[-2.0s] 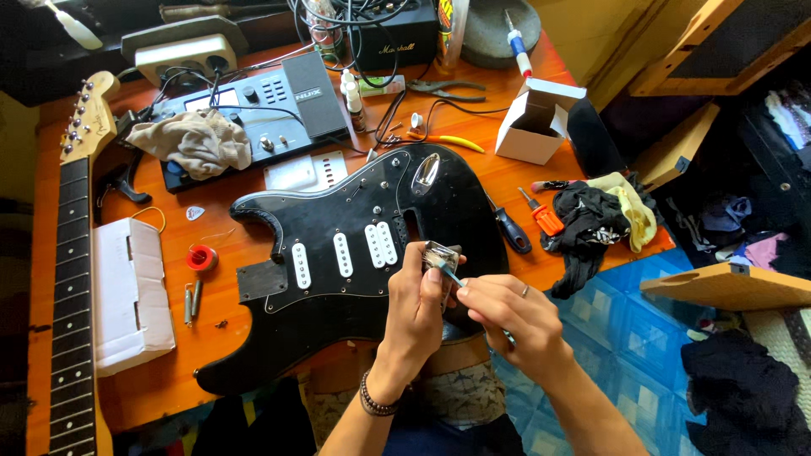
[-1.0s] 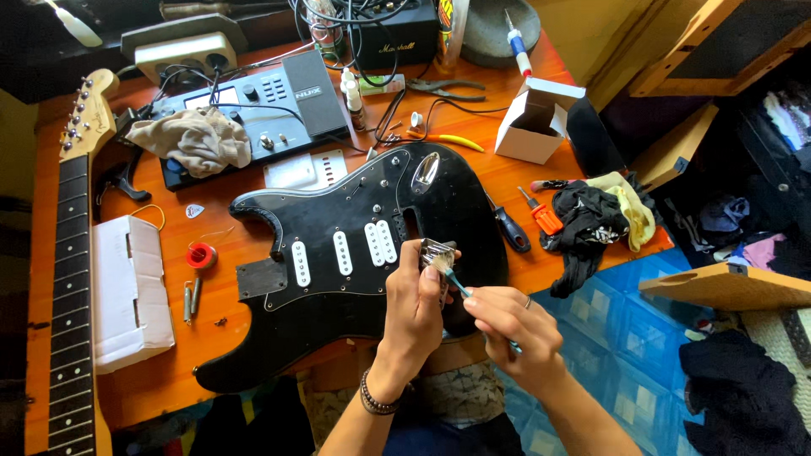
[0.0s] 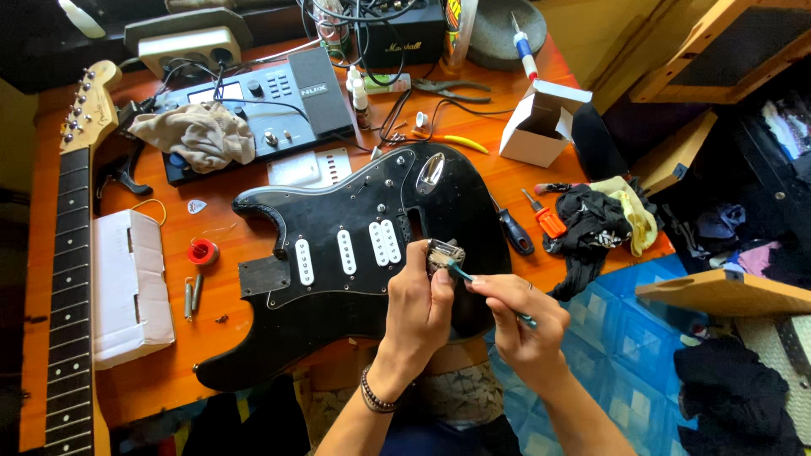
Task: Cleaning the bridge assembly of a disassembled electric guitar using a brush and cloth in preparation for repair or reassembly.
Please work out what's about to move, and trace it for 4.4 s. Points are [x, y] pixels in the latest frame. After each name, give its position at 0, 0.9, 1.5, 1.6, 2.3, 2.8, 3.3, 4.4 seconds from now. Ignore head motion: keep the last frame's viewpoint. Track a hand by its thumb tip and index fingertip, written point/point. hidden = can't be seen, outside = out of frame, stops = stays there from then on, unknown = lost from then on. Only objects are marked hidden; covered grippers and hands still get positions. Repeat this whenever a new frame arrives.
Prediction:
metal guitar bridge assembly: [445, 256] [442, 261] [449, 268] [449, 268] [450, 269] [450, 273] [443, 269] [446, 275]
small teal-handled brush: [482, 288] [501, 279] [525, 270] [530, 281] [517, 297] [491, 291] [487, 283] [502, 274]
left hand: [440, 269]/[441, 257] [445, 275]/[444, 262] [445, 276]/[445, 265] [446, 280]/[447, 273] [457, 272]/[451, 278] [459, 280]/[454, 281] [450, 276]/[447, 280] [456, 283]/[448, 280]
right hand: [492, 300]/[476, 288] [520, 285]/[504, 278] [534, 273]/[519, 268] [547, 282]/[526, 276] [532, 299]/[515, 294] [496, 300]/[486, 289] [496, 284]/[482, 280] [503, 265]/[491, 284]

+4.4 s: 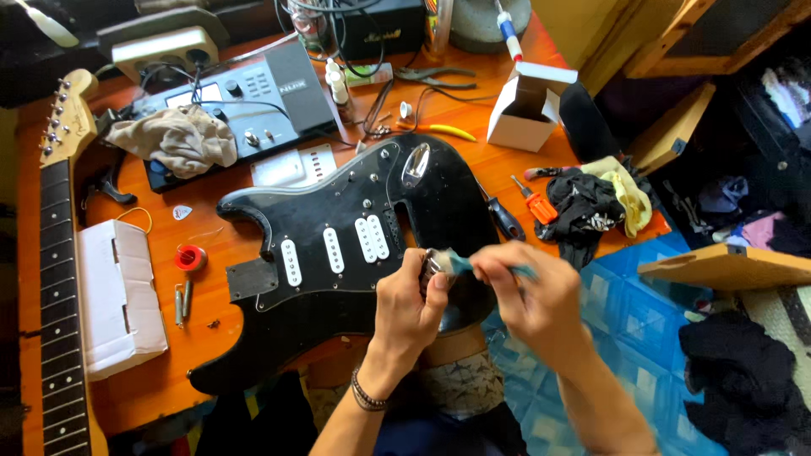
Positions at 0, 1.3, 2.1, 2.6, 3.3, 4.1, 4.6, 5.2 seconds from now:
metal guitar bridge assembly: [431, 269] [439, 275] [421, 271] [407, 256] [415, 255] [415, 251] [417, 250] [423, 257]
small teal-handled brush: [482, 266] [468, 255] [462, 258] [449, 245] [466, 244] [482, 260] [458, 280] [473, 276]
left hand: [440, 276]/[434, 273] [446, 283]/[439, 277] [428, 276]/[420, 268] [418, 262]/[405, 251] [421, 263]/[412, 254] [415, 255]/[421, 253] [409, 253]/[420, 256] [419, 261]/[426, 262]
right hand: [480, 258]/[472, 277] [466, 239]/[466, 266] [461, 250]/[460, 275] [448, 238]/[441, 256] [467, 235]/[457, 254] [488, 251]/[471, 259] [457, 288]/[450, 280] [473, 272]/[460, 272]

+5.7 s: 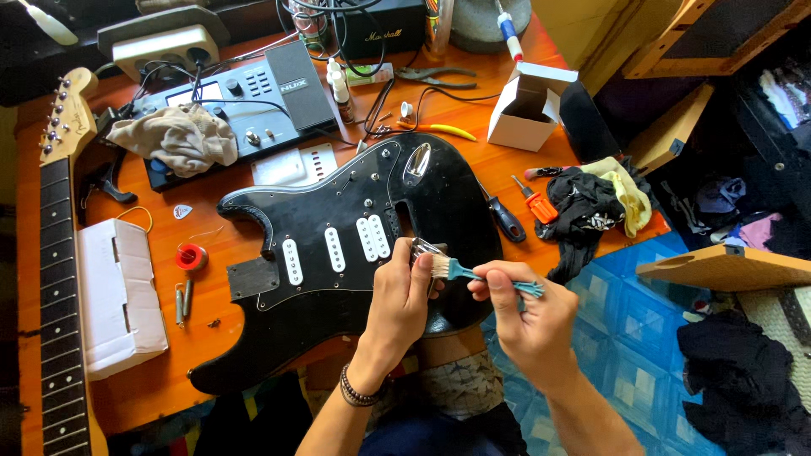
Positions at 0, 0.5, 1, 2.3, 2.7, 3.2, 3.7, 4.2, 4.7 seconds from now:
metal guitar bridge assembly: [427, 255] [425, 257] [428, 260] [451, 266] [447, 265] [446, 272] [451, 271] [449, 268] [442, 255]
small teal-handled brush: [485, 277] [497, 274] [489, 283] [488, 267] [496, 267] [501, 257] [504, 259] [531, 253] [473, 281]
left hand: [427, 255]/[429, 265] [438, 261]/[429, 264] [428, 264]/[423, 275] [442, 270]/[435, 254] [437, 266]/[435, 259] [428, 264]/[440, 246] [437, 273]/[443, 244] [438, 259]/[446, 243] [436, 255]/[436, 241]
right hand: [494, 276]/[478, 272] [505, 273]/[490, 268] [500, 279]/[483, 276] [449, 272]/[478, 280] [452, 272]/[488, 282] [454, 268]/[493, 274] [462, 267]/[496, 272] [570, 240]/[535, 257] [477, 281]/[464, 284]

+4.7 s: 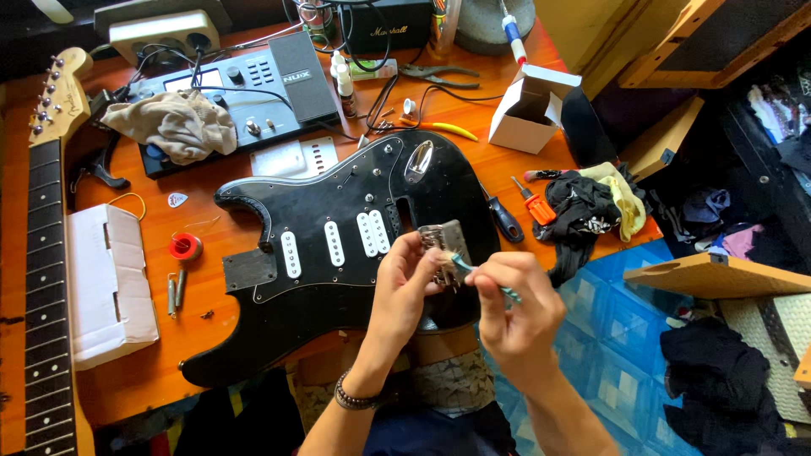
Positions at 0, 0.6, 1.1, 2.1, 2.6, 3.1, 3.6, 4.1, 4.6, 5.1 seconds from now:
metal guitar bridge assembly: [444, 251] [425, 253] [416, 248] [421, 241] [415, 235] [408, 232] [415, 234] [422, 239] [427, 245] [425, 245]
small teal-handled brush: [479, 276] [486, 277] [482, 264] [451, 285] [448, 272] [452, 262] [453, 278] [447, 292] [439, 303] [433, 310]
left hand: [438, 251]/[438, 237] [424, 243]/[419, 235] [408, 243]/[401, 246] [394, 249]/[402, 257] [386, 248]/[398, 254] [381, 243]/[394, 250] [389, 247]/[400, 253] [391, 251]/[410, 245] [397, 249]/[422, 229] [394, 248]/[421, 228]
right hand: [483, 276]/[469, 279] [490, 262]/[476, 286] [484, 272]/[475, 281] [476, 305]/[442, 293] [447, 283]/[433, 281] [467, 296]/[435, 277] [476, 313]/[430, 284] [464, 312]/[434, 301] [459, 333]/[427, 313] [453, 337]/[425, 320]

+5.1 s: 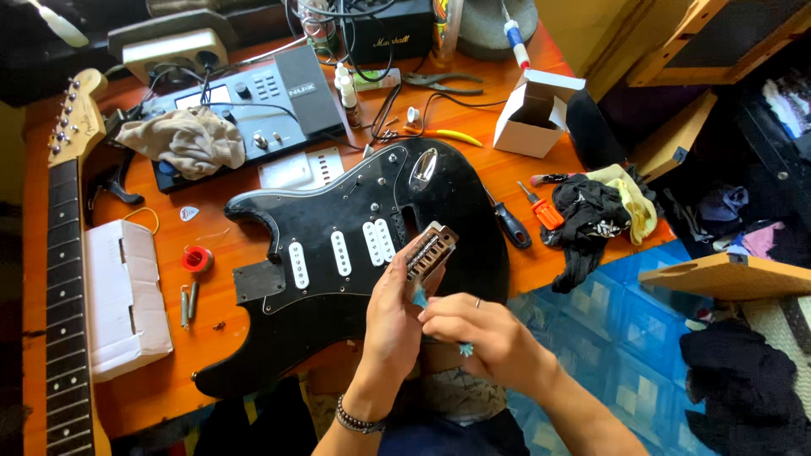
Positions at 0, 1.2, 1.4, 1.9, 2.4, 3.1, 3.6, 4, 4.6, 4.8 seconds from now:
metal guitar bridge assembly: [430, 252] [422, 261] [427, 261] [433, 258] [433, 257] [424, 256] [432, 272] stops
small teal-handled brush: [437, 318] [474, 277] [462, 299] [450, 315] [452, 304] [488, 287] [495, 271] [509, 257] [498, 250] [473, 280]
left hand: [398, 255]/[426, 235] [389, 264]/[420, 257] [396, 272]/[418, 252] [402, 276]/[426, 257] [397, 272]/[430, 250] [402, 275]/[418, 270] [435, 293]/[403, 271] [445, 298]/[410, 278] [451, 293]/[414, 275] [447, 285]/[418, 273]
right hand: [457, 345]/[429, 328] [477, 289]/[464, 287] [470, 322]/[449, 308] [453, 330]/[435, 322] [451, 311]/[440, 302] [500, 293]/[485, 282] [506, 264]/[493, 256] [507, 268]/[498, 260] [503, 238]/[493, 241] [465, 267]/[455, 272]

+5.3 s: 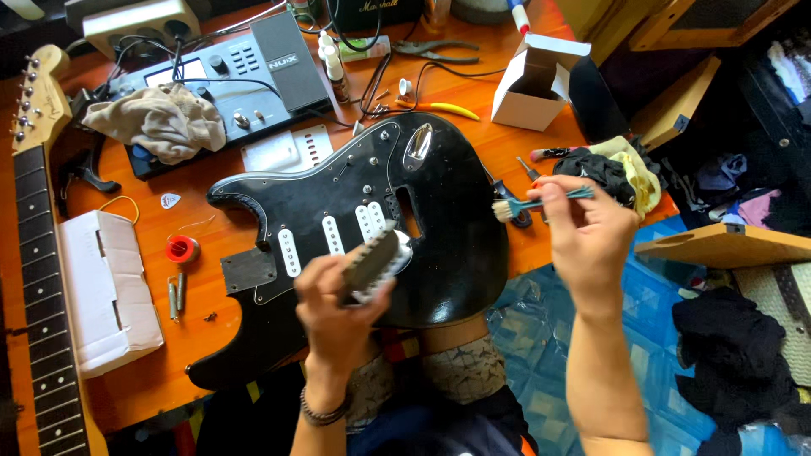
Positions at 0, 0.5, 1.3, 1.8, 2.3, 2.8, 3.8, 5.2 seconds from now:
metal guitar bridge assembly: [374, 265] [300, 265] [329, 275] [341, 269] [414, 265] [452, 302] [305, 302] [317, 302]
small teal-handled brush: [539, 201] [574, 126] [478, 145] stops
yellow cloth: [637, 175] [637, 175] [637, 175] [654, 168] [671, 208] [580, 196] stops
beige rag: [160, 120] [160, 120] [160, 120] [160, 120] [160, 120] [160, 120] [457, 205] [476, 380]
left hand: [402, 281]/[353, 256] [289, 287]/[280, 256] [304, 281]/[310, 255] [317, 273]/[324, 249] [392, 249]/[414, 245] [436, 279]/[457, 277] [269, 293]/[290, 277] [284, 290]/[307, 272]
right hand: [546, 185]/[533, 190] [561, 132]/[576, 161] [540, 128]/[531, 123] [654, 155]/[653, 172] [653, 223]/[684, 199] [423, 135]/[436, 127] [453, 207]/[453, 195] [486, 331]/[475, 345]

